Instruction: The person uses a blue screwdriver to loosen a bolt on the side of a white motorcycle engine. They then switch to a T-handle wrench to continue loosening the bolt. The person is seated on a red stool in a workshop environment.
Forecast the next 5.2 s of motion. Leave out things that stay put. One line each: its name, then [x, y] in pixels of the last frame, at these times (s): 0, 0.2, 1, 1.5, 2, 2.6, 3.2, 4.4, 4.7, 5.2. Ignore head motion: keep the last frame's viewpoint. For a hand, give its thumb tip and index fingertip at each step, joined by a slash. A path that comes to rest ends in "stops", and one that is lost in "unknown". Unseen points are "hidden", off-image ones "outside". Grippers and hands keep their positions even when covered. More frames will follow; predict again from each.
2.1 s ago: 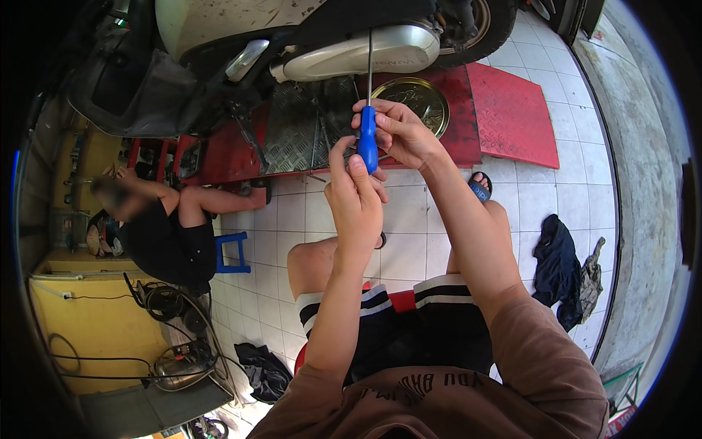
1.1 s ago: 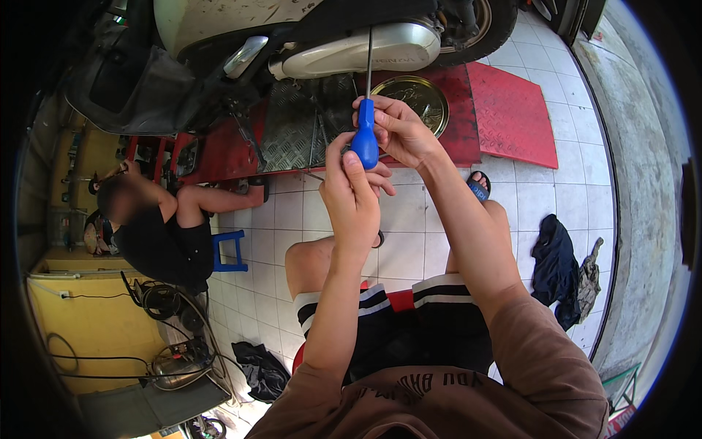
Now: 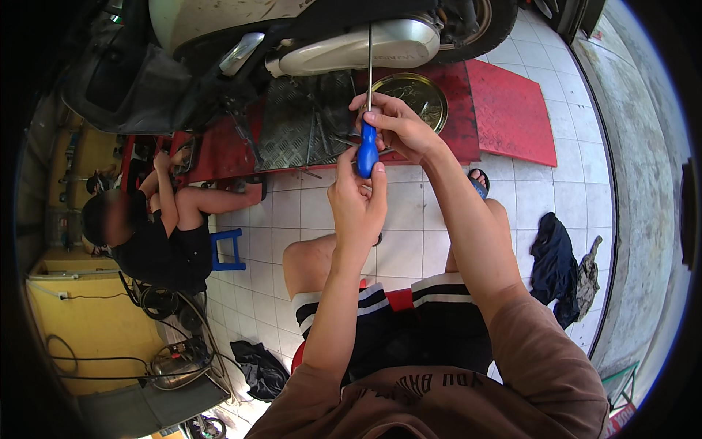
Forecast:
blue-handled screwdriver: [369, 119] [370, 118] [372, 116] [369, 112] [370, 111] [369, 125] [353, 178] [367, 166] [365, 167] [361, 166]
left hand: [380, 165]/[366, 153] [378, 165]/[367, 153] [377, 159]/[380, 156] [377, 160]/[374, 163] [371, 156]/[364, 154] [369, 177]/[364, 169] [333, 207]/[330, 203] [362, 180]/[351, 194] [362, 182]/[351, 193] [348, 183]/[345, 189]
right hand: [365, 115]/[353, 108] [365, 117]/[353, 109] [367, 114]/[354, 109] [373, 115]/[358, 118] [371, 114]/[358, 112] [361, 136]/[364, 134] [344, 177]/[345, 182] [361, 164]/[362, 171] [359, 165]/[362, 174] [365, 155]/[373, 159]

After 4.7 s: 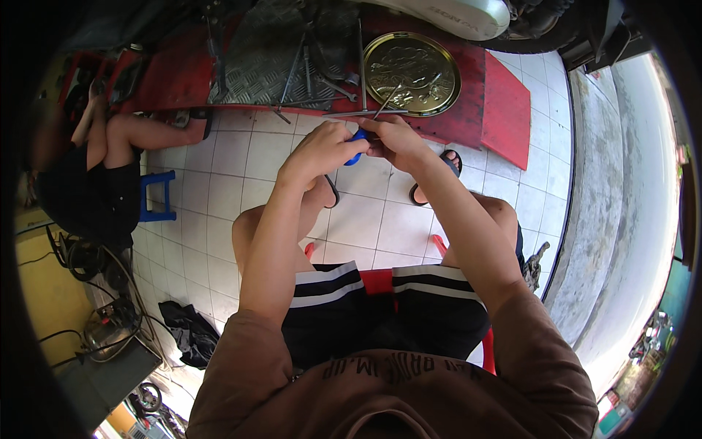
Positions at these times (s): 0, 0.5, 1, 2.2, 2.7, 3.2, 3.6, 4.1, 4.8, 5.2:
blue-handled screwdriver: [369, 124] [366, 122] [346, 126] [488, 117] [487, 133] [484, 125] [478, 114] [495, 114] [460, 91] [467, 86]
left hand: [365, 141]/[343, 152] [352, 140]/[340, 146] [318, 138]/[312, 144] [485, 158]/[464, 165] [497, 177]/[473, 177] [483, 176]/[471, 171] [487, 175]/[475, 171] [483, 175]/[479, 167] [456, 133]/[459, 149] [455, 124]/[466, 143]
right hand: [360, 120]/[359, 130] [374, 110]/[377, 116] [394, 93]/[403, 86] [494, 104]/[496, 81] [491, 125]/[482, 127] [480, 119]/[471, 107] [472, 113]/[465, 112] [494, 112]/[487, 110] [454, 119]/[455, 69] [460, 116]/[456, 67]

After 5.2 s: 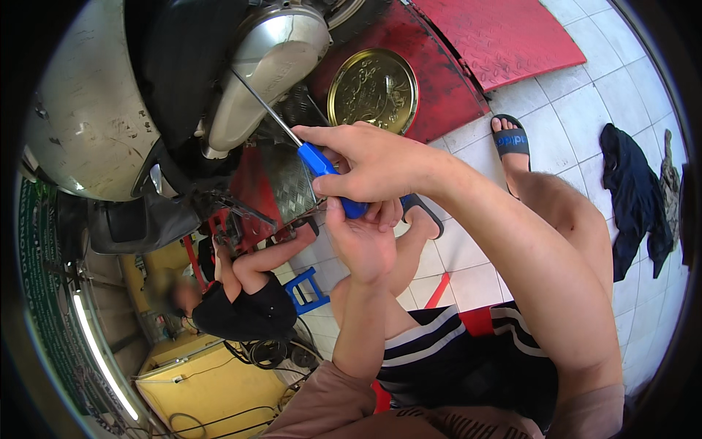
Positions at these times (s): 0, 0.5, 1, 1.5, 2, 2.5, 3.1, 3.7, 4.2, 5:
blue-handled screwdriver: [306, 149] [347, 98] [352, 82] [350, 80] [320, 106] [314, 98] [330, 110] [325, 107] [326, 106] [334, 104]
left hand: [327, 192]/[363, 190] [404, 181]/[408, 175] [406, 159]/[419, 167] [398, 157]/[420, 161] [329, 164]/[387, 166] [363, 181]/[390, 190] [362, 186]/[401, 186] [354, 189]/[405, 198] [349, 189]/[411, 195] [367, 183]/[382, 194]
right hand: [320, 185]/[301, 131] [333, 107]/[317, 93] [344, 91]/[333, 55] [338, 89]/[328, 59] [339, 133]/[306, 115] [346, 120]/[326, 104] [342, 132]/[325, 112] [341, 107]/[323, 95] [341, 105]/[324, 88] [348, 106]/[342, 100]

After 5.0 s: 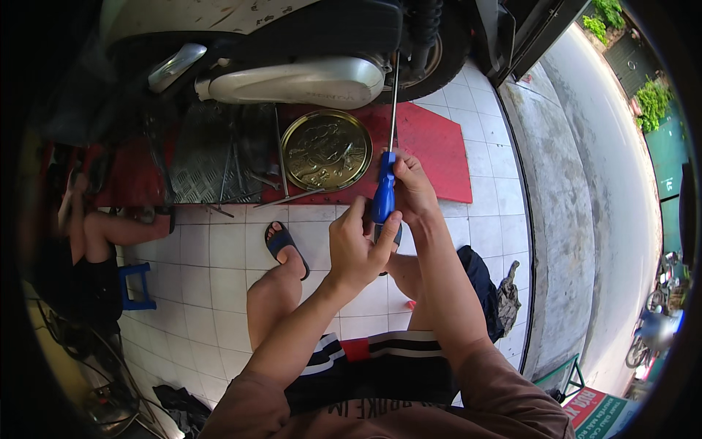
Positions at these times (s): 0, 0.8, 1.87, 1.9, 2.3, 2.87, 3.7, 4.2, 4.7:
blue-handled screwdriver: [388, 156] [379, 153] [396, 156] [395, 156] [392, 156] [403, 160] [398, 156] stops
left hand: [397, 209]/[378, 220] [369, 205]/[391, 230] [380, 207]/[404, 239] [381, 207]/[402, 232] [391, 213]/[401, 225] [414, 224]/[392, 224] [403, 221]/[394, 223] [402, 217]/[391, 229] [412, 224]/[387, 227]
right hand: [396, 163]/[373, 151] [398, 172]/[367, 154] [407, 161]/[381, 154] [406, 160]/[383, 156] [409, 161]/[382, 153] [427, 170]/[386, 160] [414, 174]/[383, 156] stops

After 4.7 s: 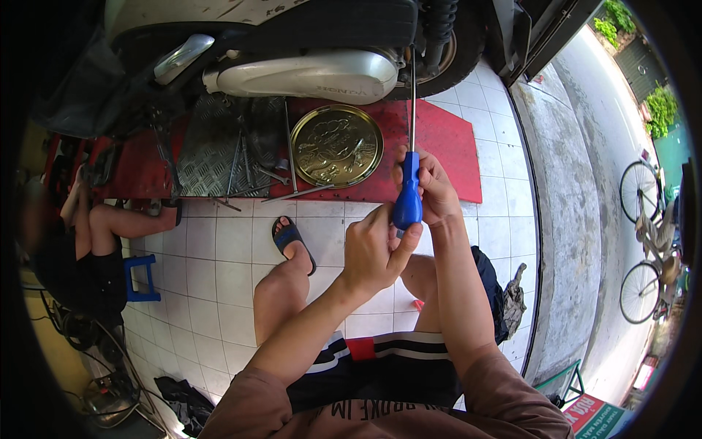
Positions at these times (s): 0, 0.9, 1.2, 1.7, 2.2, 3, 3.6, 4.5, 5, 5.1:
left hand: [425, 225]/[399, 227] [427, 224]/[397, 225] [430, 226]/[399, 228] [424, 220]/[402, 227] [423, 221]/[410, 209] [426, 221]/[409, 217] [417, 221]/[410, 202] [422, 223]/[406, 224] [420, 225]/[403, 233] [420, 223]/[405, 235]
right hand: [428, 172]/[396, 150] [435, 172]/[398, 151] [432, 174]/[396, 153] [427, 173]/[400, 162] [425, 168]/[393, 155] [425, 171]/[395, 158] [419, 166]/[392, 160] [425, 170]/[393, 162] [435, 172]/[403, 166] [439, 171]/[400, 162]

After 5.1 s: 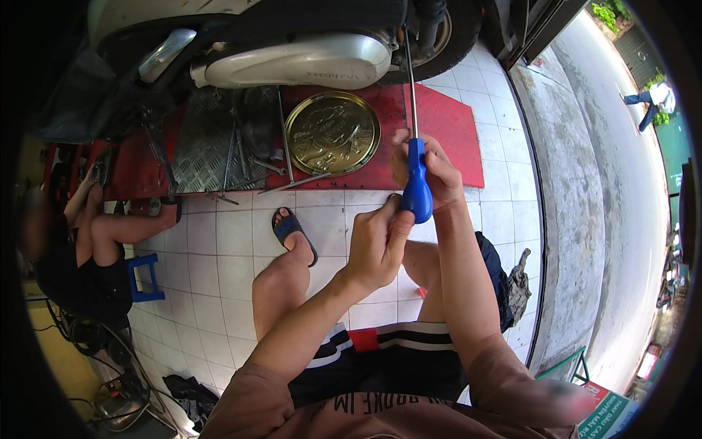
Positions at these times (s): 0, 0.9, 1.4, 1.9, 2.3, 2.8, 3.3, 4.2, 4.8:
blue-handled screwdriver: [416, 143] [417, 144] [416, 153] [387, 153] [389, 198] [382, 205] [416, 144] [417, 103] [420, 95]
left hand: [419, 210]/[404, 223] [429, 220]/[431, 186] [426, 226]/[428, 194] [390, 211]/[399, 185] [402, 228]/[405, 212] [399, 226]/[403, 214] [411, 215]/[420, 187] [421, 186]/[425, 152] [428, 185]/[421, 144]
right hand: [438, 154]/[396, 146] [430, 145]/[403, 139] [421, 141]/[402, 143] [416, 32]/[417, 32] [405, 91]/[404, 91] [385, 133]/[381, 128] [427, 137]/[397, 138] [416, 114]/[414, 79] [426, 109]/[405, 83]

